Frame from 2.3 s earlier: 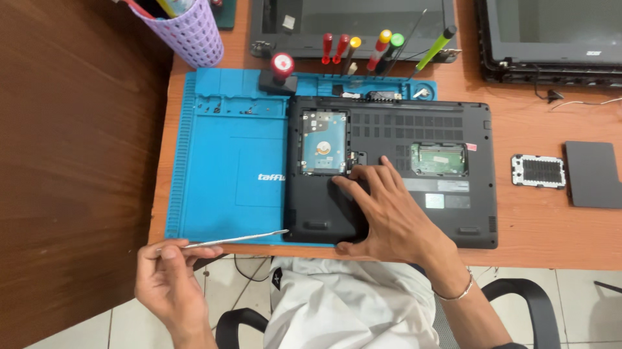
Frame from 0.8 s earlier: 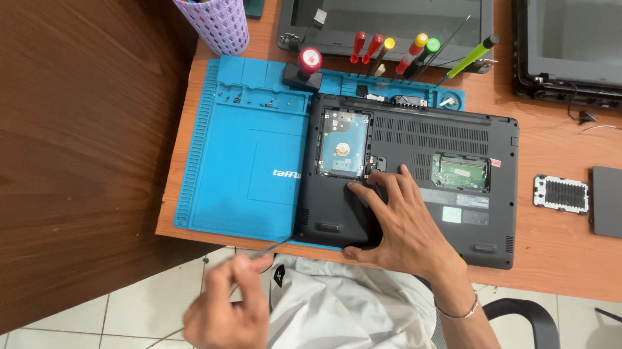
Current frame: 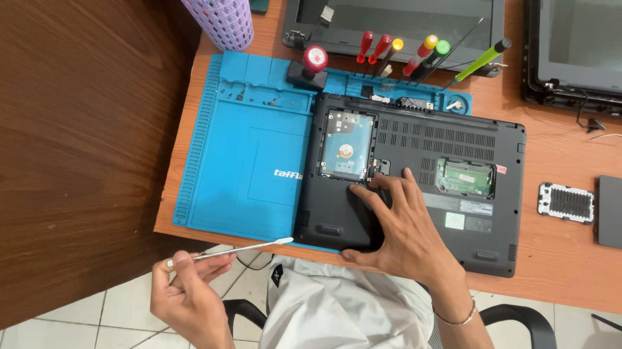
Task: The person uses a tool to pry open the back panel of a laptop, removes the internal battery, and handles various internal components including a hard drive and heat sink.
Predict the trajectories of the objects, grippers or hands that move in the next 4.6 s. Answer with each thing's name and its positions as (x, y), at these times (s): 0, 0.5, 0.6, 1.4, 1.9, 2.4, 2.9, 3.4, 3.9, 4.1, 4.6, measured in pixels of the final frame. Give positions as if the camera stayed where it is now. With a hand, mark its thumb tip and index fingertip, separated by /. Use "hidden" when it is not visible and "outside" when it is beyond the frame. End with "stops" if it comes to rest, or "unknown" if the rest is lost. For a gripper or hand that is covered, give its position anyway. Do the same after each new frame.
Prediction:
metal pry tool: (231, 251) (257, 260) (251, 254) (251, 253) (251, 265) (254, 263) (256, 262) (265, 264) (276, 263) (278, 262) (235, 226)
left hand: (181, 251)/(194, 258) (235, 260)/(234, 273) (231, 247)/(235, 260) (208, 255)/(222, 258) (210, 274)/(226, 275) (223, 269)/(236, 270) (224, 268)/(235, 273) (256, 271)/(251, 272) (269, 270)/(257, 270) (272, 268)/(260, 266) (231, 234)/(229, 229)
right hand: (344, 259)/(355, 188) (319, 252)/(320, 209) (314, 251)/(314, 203) (311, 251)/(315, 201) (312, 249)/(316, 200) (312, 252)/(315, 200) (307, 250)/(313, 196) (328, 254)/(333, 197) (342, 257)/(351, 194) (341, 256)/(349, 192) (339, 261)/(350, 188)

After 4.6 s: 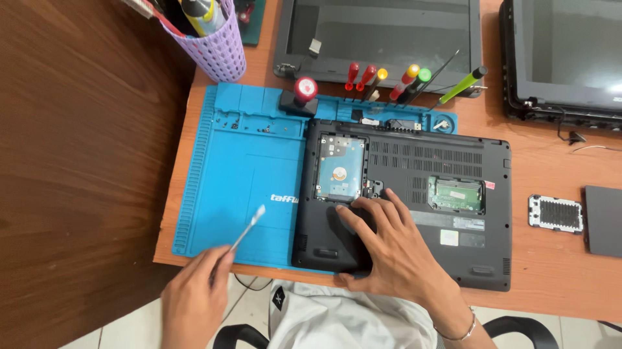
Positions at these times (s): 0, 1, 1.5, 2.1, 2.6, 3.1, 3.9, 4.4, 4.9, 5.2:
metal pry tool: (233, 247) (269, 194) (272, 183) stops
laptop bottom panel with hard drive: (403, 202) (412, 207) (407, 211) (391, 205) (404, 207) (407, 209) (405, 208) (397, 207) (401, 212) (411, 215)
left hand: (229, 256)/(227, 252) (287, 209)/(285, 211) (287, 218)/(285, 215) (273, 217)/(267, 221) (286, 214)/(281, 222) (280, 210)/(279, 218) (277, 210)/(275, 219) (269, 215)/(267, 218) (270, 218)/(266, 218) (284, 225)/(275, 226)
right hand: (336, 279)/(344, 206) (337, 285)/(344, 205) (422, 247)/(452, 200) (504, 230)/(504, 219) (506, 231)/(508, 220) (508, 230)/(506, 219) (508, 230)/(505, 219) (504, 230)/(499, 218) (508, 236)/(503, 221) (520, 246)/(519, 228)

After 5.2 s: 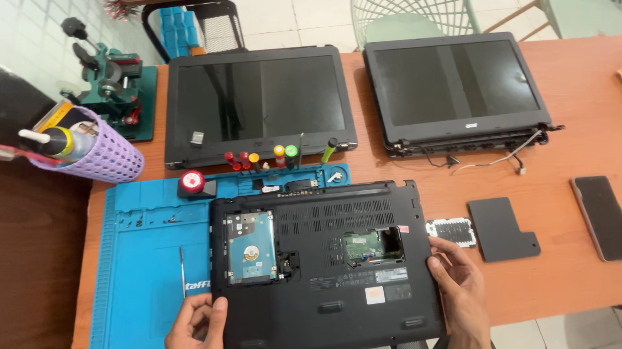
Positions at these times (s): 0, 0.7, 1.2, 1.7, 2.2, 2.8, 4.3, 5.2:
laptop bottom panel with hard drive: (326, 264) (343, 278) (338, 260) (323, 259) (306, 252) (338, 235) (331, 246) (331, 246)
left hand: (221, 300)/(213, 303) (191, 296)/(196, 272) (206, 283)/(199, 264) (225, 272)/(218, 255) (211, 265)/(198, 246) (441, 256)/(441, 221) (449, 243)/(448, 206) (454, 246)/(451, 203)
right hand: (430, 261)/(428, 241) (486, 272)/(491, 243) (488, 288)/(463, 249) (443, 275)/(437, 253) (431, 271)/(427, 248) (486, 252)/(534, 227) (481, 253)/(566, 232) (486, 252)/(573, 233)

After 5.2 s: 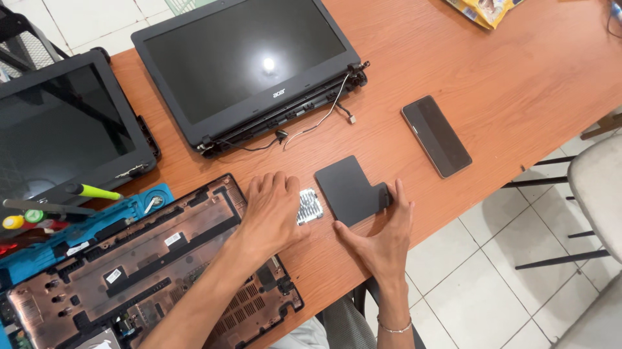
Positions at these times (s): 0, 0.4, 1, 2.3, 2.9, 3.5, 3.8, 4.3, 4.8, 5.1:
laptop bottom panel with hard drive: (160, 281) (160, 281) (160, 281) (184, 281) (171, 302) (166, 302) (170, 301) (271, 255) (332, 216) (340, 212)
small black and silver vented plate: (307, 207) (286, 209) (131, 274) (310, 184) stops
black L-shaped access cover: (351, 192) (345, 197) (219, 230) (373, 158) stops
left hand: (306, 232)/(292, 189) (281, 233)/(263, 195) (137, 299)/(116, 258) (94, 346)/(85, 339) outside outside outside (177, 304)/(166, 280) (259, 269)/(229, 240) (262, 268)/(238, 246)
right hand: (336, 226)/(401, 181) (327, 236)/(391, 189) (204, 277)/(248, 208) (268, 243)/(263, 230) (263, 250)/(259, 234) (261, 251)/(258, 234) (268, 249)/(264, 231) (368, 209)/(362, 195) (429, 173)/(423, 159) (438, 169)/(429, 155)

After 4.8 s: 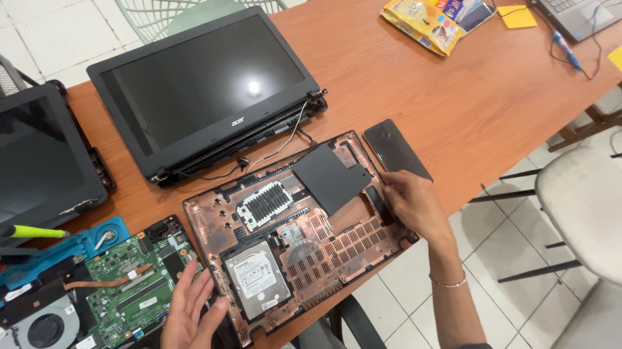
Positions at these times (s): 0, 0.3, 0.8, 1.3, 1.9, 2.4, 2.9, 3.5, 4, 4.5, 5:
laptop bottom panel with hard drive: (296, 233) (305, 228) (303, 221) (305, 213) (311, 207) (307, 200) (312, 229) (311, 228) (301, 230) stops
black smartphone: (396, 150) (396, 150) (396, 150) (408, 141) (431, 111) (438, 103) (441, 110) stops
laptop base with motherboard and battery: (97, 305) (97, 305) (97, 305) (97, 305) (97, 305) (97, 305) (97, 305) (97, 305) (97, 305) (164, 314) (166, 315)
left hand: (223, 293)/(192, 264) (227, 292)/(203, 270) (239, 285)/(214, 258) (302, 248)/(295, 219) (314, 229)/(316, 201) (347, 198)/(346, 167) (246, 258)/(220, 229) (253, 264)/(224, 231) (193, 295)/(178, 270) outside outside
right hand: (387, 186)/(381, 172) (395, 181)/(386, 168) (403, 173)/(400, 159) (411, 166)/(442, 130) (434, 132)/(467, 103) (437, 129)/(474, 98) (401, 179)/(403, 161) (388, 181)/(390, 159) (353, 196)/(361, 172) (205, 288)/(208, 255) (206, 284)/(208, 259)

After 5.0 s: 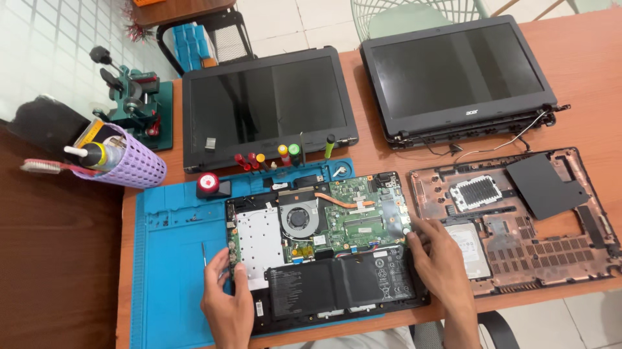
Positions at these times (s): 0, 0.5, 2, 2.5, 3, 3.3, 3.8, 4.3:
left hand: (239, 264)/(225, 251) (241, 263)/(228, 255) (368, 247)/(372, 231) (367, 244)/(370, 226) stops
right hand: (410, 234)/(411, 215) (410, 232)/(412, 217) (389, 246)/(381, 219) (388, 246)/(381, 216) (389, 245)/(386, 211) stops

